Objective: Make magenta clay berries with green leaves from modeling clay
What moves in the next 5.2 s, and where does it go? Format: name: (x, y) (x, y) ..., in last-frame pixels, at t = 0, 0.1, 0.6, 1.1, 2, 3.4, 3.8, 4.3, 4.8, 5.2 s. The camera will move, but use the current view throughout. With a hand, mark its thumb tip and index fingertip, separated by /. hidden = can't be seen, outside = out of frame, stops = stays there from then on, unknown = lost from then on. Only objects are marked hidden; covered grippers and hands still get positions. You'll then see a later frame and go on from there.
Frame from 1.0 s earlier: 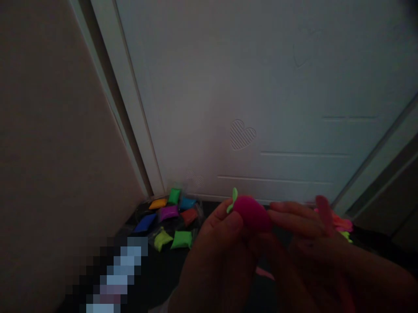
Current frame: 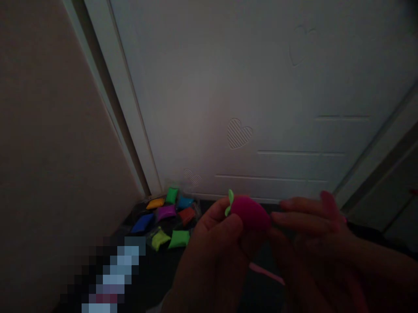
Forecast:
magenta clay berry with green leaves: (250, 213) (250, 214) (256, 221) (256, 227) (272, 209) (251, 207) (241, 208) (237, 204) (241, 200) (239, 200)
thin pink sculpting tool: (346, 254) (352, 254) (349, 256) (335, 257) (325, 247) (299, 250) (283, 252) (273, 248) (280, 242) (274, 237)
left hand: (240, 215)/(236, 200) (241, 216)/(237, 199) (245, 224)/(244, 202) (250, 229)/(249, 203) (258, 234)/(250, 204) (242, 216)/(241, 197) (235, 206)/(233, 199) (229, 202)/(228, 196) (220, 197)/(214, 179) (226, 199)/(214, 180)
right hand: (271, 241)/(280, 256) (273, 237)/(289, 265) (265, 241)/(274, 265) (260, 244)/(266, 264) (273, 225)/(286, 215) (244, 229)/(280, 225) (237, 233)/(262, 229) (237, 222)/(251, 223) (240, 218)/(259, 211) (236, 217)/(256, 209)

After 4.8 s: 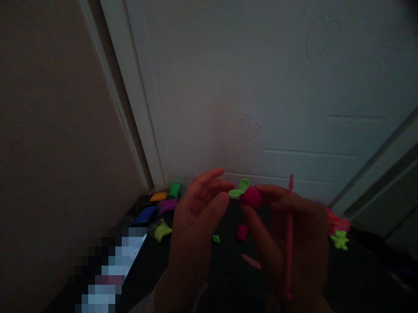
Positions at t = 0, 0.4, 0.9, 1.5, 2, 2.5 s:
magenta clay berry with green leaves: (250, 195) (247, 195) (239, 197) (246, 191) (223, 177) (240, 189)
thin pink sculpting tool: (289, 237) (282, 232) (268, 231) (277, 224) (285, 220) (361, 235)
left hand: (228, 191)/(223, 173) (234, 193)/(222, 174) (229, 190)/(218, 173) (230, 189)/(223, 170) (217, 177)/(224, 176) (231, 186)/(240, 185)
right hand: (246, 213)/(268, 207) (243, 211)/(265, 204) (237, 211)/(250, 206) (240, 204)/(261, 198) (262, 193)/(253, 187) (320, 206)/(295, 201)

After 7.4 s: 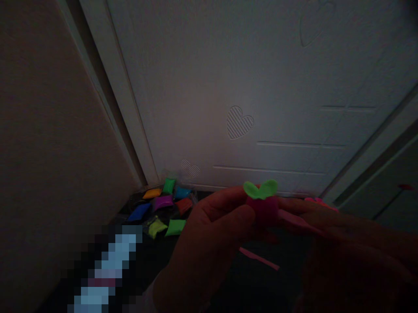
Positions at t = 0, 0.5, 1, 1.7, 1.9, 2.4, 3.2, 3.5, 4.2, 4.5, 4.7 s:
magenta clay berry with green leaves: (264, 205) (259, 201) (244, 189) (236, 179) (240, 182) (246, 185) (240, 181) (243, 183) (246, 184) (226, 175) (231, 177)
thin pink sculpting tool: hidden (347, 244) (345, 236) (337, 243) (336, 242) (338, 244) (320, 256) (317, 256) (319, 259) (344, 256) (341, 238)
left hand: (256, 208)/(270, 194) (249, 204)/(260, 191) (232, 186)/(241, 182) (225, 179)/(234, 177) (231, 182)/(241, 178) (236, 186)/(246, 181) (231, 182)/(236, 176) (234, 184)/(238, 176) (239, 188)/(240, 179) (217, 174)/(227, 171) (221, 177)/(230, 173)

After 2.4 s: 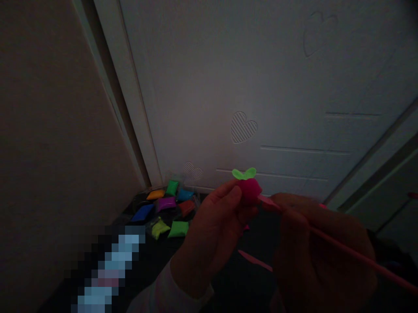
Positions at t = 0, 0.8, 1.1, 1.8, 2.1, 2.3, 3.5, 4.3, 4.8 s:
magenta clay berry with green leaves: (249, 188) (243, 184) (246, 186) (249, 187) (229, 178) (234, 180) (246, 191) (249, 190) (251, 193)
thin pink sculpting tool: (336, 244) (318, 256) (316, 256) (317, 258) (340, 254) (338, 239) hidden (336, 254) (336, 250)
left hand: (239, 189)/(249, 184) (235, 184)/(240, 179) (237, 187)/(241, 179) (242, 191)/(243, 182) (220, 177)/(230, 174) (225, 180)/(233, 177) (236, 189)/(242, 184) (240, 191)/(245, 184) (245, 195)/(250, 187)
right hand: (284, 215)/(276, 211) (265, 232)/(258, 222) (264, 232)/(255, 226) (263, 229)/(255, 226) (306, 235)/(279, 230) (306, 223)/(295, 212) unknown

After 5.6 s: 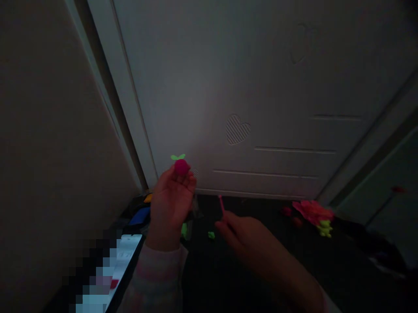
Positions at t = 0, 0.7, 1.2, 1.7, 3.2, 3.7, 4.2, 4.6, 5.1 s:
magenta clay berry with green leaves: (181, 165) (243, 189) (253, 206) (249, 214) hidden (276, 215) stops
thin pink sculpting tool: (225, 217) (224, 254) (223, 279) (223, 279) (223, 279) (223, 279) (223, 279) (223, 279) (227, 278)
pink plastic clay knife: (258, 259) (258, 259) (258, 259) (258, 259) (258, 259) (258, 259) (258, 259) (258, 259) (243, 256)
left hand: (176, 167)/(179, 163) (236, 190)/(237, 188) (249, 207)/(250, 202) (239, 223)/(241, 220) (242, 243)/(243, 244) (243, 243)/(243, 244) (239, 240)/(240, 240) (224, 229)/(227, 232) (231, 280)/(233, 283)
right hand: (217, 226)/(220, 235) (211, 269)/(213, 268) (250, 219)/(256, 209) (249, 219)/(249, 213) unknown

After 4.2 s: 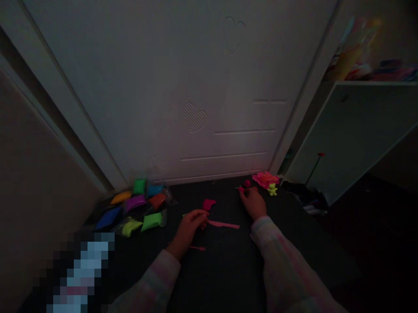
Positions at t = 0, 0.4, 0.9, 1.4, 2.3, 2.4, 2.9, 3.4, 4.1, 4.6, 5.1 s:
thin pink sculpting tool: (195, 248) (195, 248) (200, 248) (204, 235) (241, 222) stops
pink plastic clay knife: (223, 224) (223, 224) (211, 227) (203, 232) (243, 221) stops
lump of magenta clay: (208, 204) (208, 204) (208, 204) (208, 204) (208, 204) (207, 204) (203, 203) (203, 202) (203, 203) (202, 210) (200, 209)
left hand: (207, 215)/(209, 216) (194, 209)/(198, 212) (204, 248)/(206, 250) (188, 220)/(193, 214) (180, 218)/(189, 205) (177, 221)/(187, 205) (192, 218)/(191, 207) (186, 213)/(189, 205) (192, 210)/(189, 194) (205, 220)/(201, 201) (198, 217)/(198, 211)

